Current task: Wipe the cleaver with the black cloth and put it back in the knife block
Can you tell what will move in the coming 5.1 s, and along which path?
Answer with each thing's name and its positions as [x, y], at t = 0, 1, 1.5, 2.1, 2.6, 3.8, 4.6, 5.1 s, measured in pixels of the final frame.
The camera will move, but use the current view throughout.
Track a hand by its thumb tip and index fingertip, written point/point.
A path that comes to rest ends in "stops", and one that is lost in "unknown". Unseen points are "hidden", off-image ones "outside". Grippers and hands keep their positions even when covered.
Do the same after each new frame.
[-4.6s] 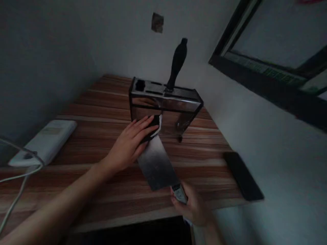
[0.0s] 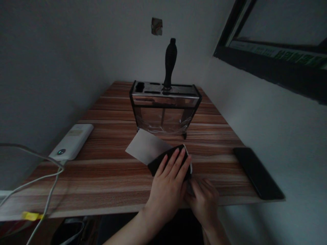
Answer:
steel cleaver: [156, 151] [161, 162] [169, 166] [156, 152] [156, 153] [155, 152] [166, 163] [162, 160]
black cloth with white edge: [170, 162] [132, 144] [148, 151] [176, 167] [175, 167] [171, 164] [142, 146] [134, 144]
left hand: [185, 178]/[191, 157] [146, 148]/[146, 132] [161, 160]/[166, 142] [191, 180]/[195, 164] [190, 181]/[195, 165] [182, 178]/[192, 163] [156, 153]/[160, 138] [147, 148]/[150, 134]
right hand: [186, 183]/[186, 184] [179, 184]/[184, 183] [180, 184]/[184, 184] [195, 184]/[188, 192] [192, 184]/[187, 188] [184, 183]/[186, 183] [179, 183]/[184, 184] [180, 183]/[184, 183]

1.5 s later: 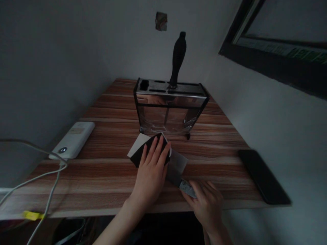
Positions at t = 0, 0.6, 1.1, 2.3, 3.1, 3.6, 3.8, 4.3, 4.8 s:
steel cleaver: [173, 167] [159, 152] [159, 153] [158, 152] [169, 163] [165, 161] [166, 161] [155, 150] [157, 154]
black cloth with white edge: [151, 151] [179, 168] [178, 169] [175, 165] [146, 146] [137, 144] [139, 145] [169, 161] [178, 169]
left hand: [164, 160]/[170, 143] [195, 183]/[200, 166] [194, 184]/[200, 167] [186, 180]/[197, 165] [159, 154]/[163, 139] [150, 148]/[153, 133] [153, 151]/[158, 135] [183, 174]/[191, 158] [194, 185]/[200, 168]
right hand: [184, 186]/[188, 185] [199, 187]/[192, 194] [196, 186]/[190, 190] [188, 185]/[189, 185] [183, 185]/[187, 185] [183, 185]/[187, 185] [183, 185]/[187, 186] [186, 185]/[188, 184] [197, 187]/[190, 193]

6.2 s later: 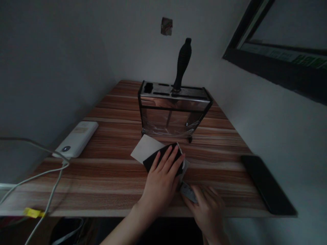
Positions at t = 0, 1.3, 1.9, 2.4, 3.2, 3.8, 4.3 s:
steel cleaver: [151, 149] [166, 165] [150, 153] [159, 160] [157, 159] [173, 172] [162, 168]
black cloth with white edge: [165, 160] [138, 147] [168, 162] [184, 176] [179, 170] [158, 155] [137, 148]
left hand: [174, 172]/[185, 156] [151, 154]/[157, 139] [178, 173]/[189, 158] [196, 192]/[208, 175] [192, 185]/[201, 169] [170, 164]/[178, 150] [150, 152]/[155, 140]
right hand: [185, 190]/[188, 191] [184, 191]/[188, 190] [186, 191]/[188, 190] [200, 192]/[191, 202] [195, 191]/[190, 196] [185, 192]/[188, 191] [183, 193]/[187, 191]

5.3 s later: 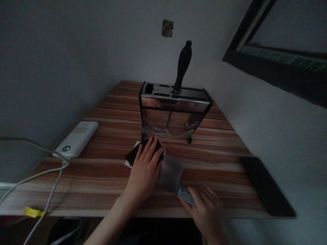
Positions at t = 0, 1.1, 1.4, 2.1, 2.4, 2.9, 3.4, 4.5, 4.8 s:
steel cleaver: [167, 171] [154, 163] [154, 162] [148, 157] [145, 155] [164, 170] [164, 169] [157, 158] [155, 156]
black cloth with white edge: [145, 153] [178, 172] [177, 171] [166, 164] [162, 160] [140, 151] [137, 150] [179, 172] [175, 168]
left hand: [158, 159]/[165, 147] [194, 187]/[200, 170] [194, 187]/[198, 170] [178, 176]/[187, 161] [174, 171]/[183, 156] [153, 156]/[157, 143] [151, 155]/[156, 142] [196, 189]/[202, 173] [189, 183]/[197, 167]
right hand: [183, 193]/[186, 190] [196, 191]/[190, 203] [194, 191]/[189, 200] [184, 194]/[187, 195] [184, 194]/[187, 194] [183, 193]/[186, 192] [183, 193]/[186, 191] [197, 191]/[191, 202] [189, 194]/[188, 190]

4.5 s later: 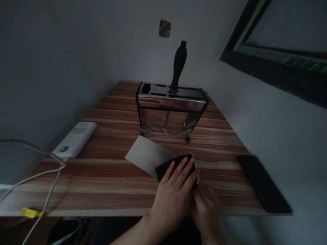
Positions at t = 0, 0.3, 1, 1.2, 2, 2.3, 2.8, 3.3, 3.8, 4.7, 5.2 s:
steel cleaver: [155, 158] [153, 155] [169, 169] [165, 167] [173, 169] [151, 157] [153, 158] [150, 155] [148, 156] [163, 164] [175, 167]
black cloth with white edge: [177, 171] [173, 167] [146, 151] [140, 150] [151, 155] [171, 168] [174, 170] [168, 165] [166, 165] [134, 146] [156, 153]
left hand: [193, 188]/[199, 171] [187, 181]/[194, 165] [160, 161]/[166, 146] [153, 156]/[159, 143] [163, 164]/[170, 149] [184, 181]/[190, 164] [189, 185]/[194, 168] [180, 177]/[188, 161] [177, 178]/[187, 162] [148, 151]/[151, 136] [169, 164]/[177, 148]
right hand: [194, 189]/[189, 200] [186, 192]/[186, 189] [181, 190]/[185, 190] [181, 190]/[185, 190] [182, 191]/[185, 190] [187, 193]/[186, 191] [189, 195]/[187, 195] [183, 192]/[185, 189] stops

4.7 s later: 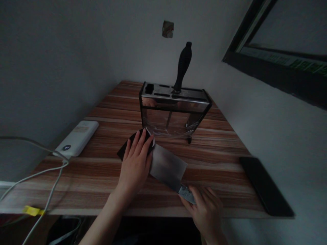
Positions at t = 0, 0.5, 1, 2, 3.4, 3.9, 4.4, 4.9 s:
steel cleaver: [165, 165] [177, 168] [159, 156] [153, 152] [167, 166] [151, 151] [159, 155] [177, 169]
black cloth with white edge: [136, 146] [158, 153] [179, 171] [169, 162] [141, 147] [166, 161] [177, 170] [159, 155]
left hand: [150, 151]/[153, 136] [171, 164]/[179, 149] [196, 187]/[201, 171] [180, 172]/[189, 158] [153, 152]/[157, 138] [178, 173]/[186, 157] [190, 185]/[198, 168] [170, 165]/[178, 149]
right hand: [183, 192]/[187, 192] [185, 191]/[188, 191] [196, 190]/[189, 195] [185, 192]/[188, 192] [183, 190]/[187, 190] [186, 189]/[187, 189] [192, 191]/[188, 191] [185, 191]/[187, 190]

